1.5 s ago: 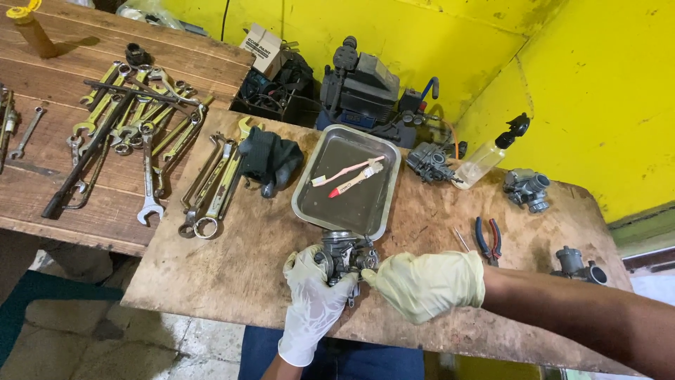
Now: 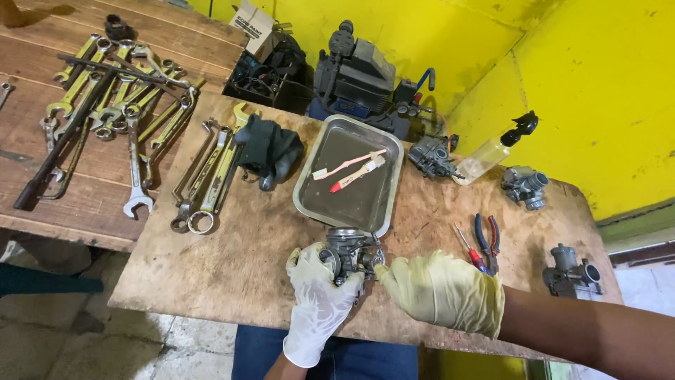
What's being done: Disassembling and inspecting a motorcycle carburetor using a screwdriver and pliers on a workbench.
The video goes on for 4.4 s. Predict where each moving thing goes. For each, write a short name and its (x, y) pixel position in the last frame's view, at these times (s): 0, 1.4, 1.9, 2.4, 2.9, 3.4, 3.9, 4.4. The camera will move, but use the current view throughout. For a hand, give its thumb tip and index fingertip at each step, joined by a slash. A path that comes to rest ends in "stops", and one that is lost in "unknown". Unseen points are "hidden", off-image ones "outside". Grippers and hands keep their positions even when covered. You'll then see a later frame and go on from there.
small brown-handled screwdriver: hidden hidden (384, 272) hidden hidden hidden (440, 237) (450, 238)
left hand: (358, 271)/(330, 252) (359, 269)/(326, 249) (363, 273)/(331, 248) (364, 274)/(332, 247) (360, 272)/(330, 252) (361, 270)/(329, 249) (360, 267)/(334, 267) (360, 268)/(336, 252)
right hand: (399, 269)/(384, 261) (408, 280)/(376, 266) (398, 279)/(384, 280) (401, 290)/(394, 276) (391, 276)/(397, 279) (402, 283)/(393, 277) (434, 247)/(430, 222) (417, 253)/(428, 228)

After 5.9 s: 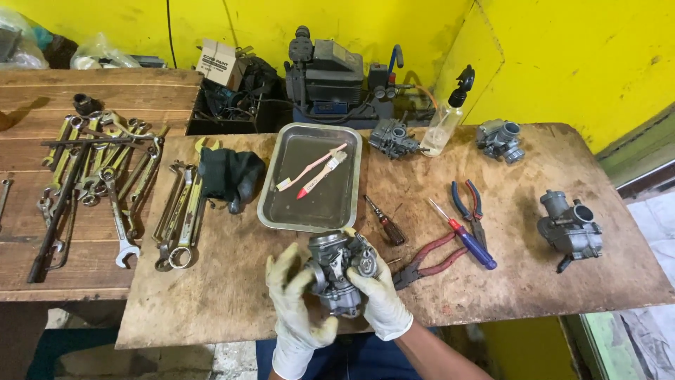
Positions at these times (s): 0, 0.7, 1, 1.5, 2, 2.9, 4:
silver carburetor with round top cap: (340, 270) (414, 243) (468, 179) (394, 182) (393, 186) stops
small brown-handled screwdriver: (386, 223) (386, 223) (386, 223) (386, 223) (386, 223) (373, 219) (390, 232)
left hand: (332, 316)/(310, 267) (307, 311)/(288, 257) (308, 309)/(290, 254) (305, 306)/(288, 253) (305, 303)/(287, 253) (299, 292)/(292, 252) (309, 273)/(300, 247)
right hand: (348, 271)/(348, 238) (427, 238)/(422, 201) (465, 182)/(479, 148) (395, 189)/(395, 152) (388, 206)/(403, 156) (387, 255)/(388, 229) (389, 258)/(385, 242)

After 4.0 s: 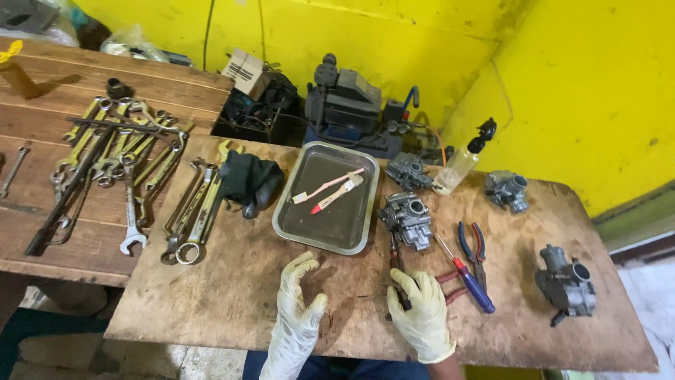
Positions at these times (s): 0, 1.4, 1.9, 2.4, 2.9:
right hand: (394, 288)/(394, 272) (398, 295)/(391, 288) (395, 293)/(391, 284) stops

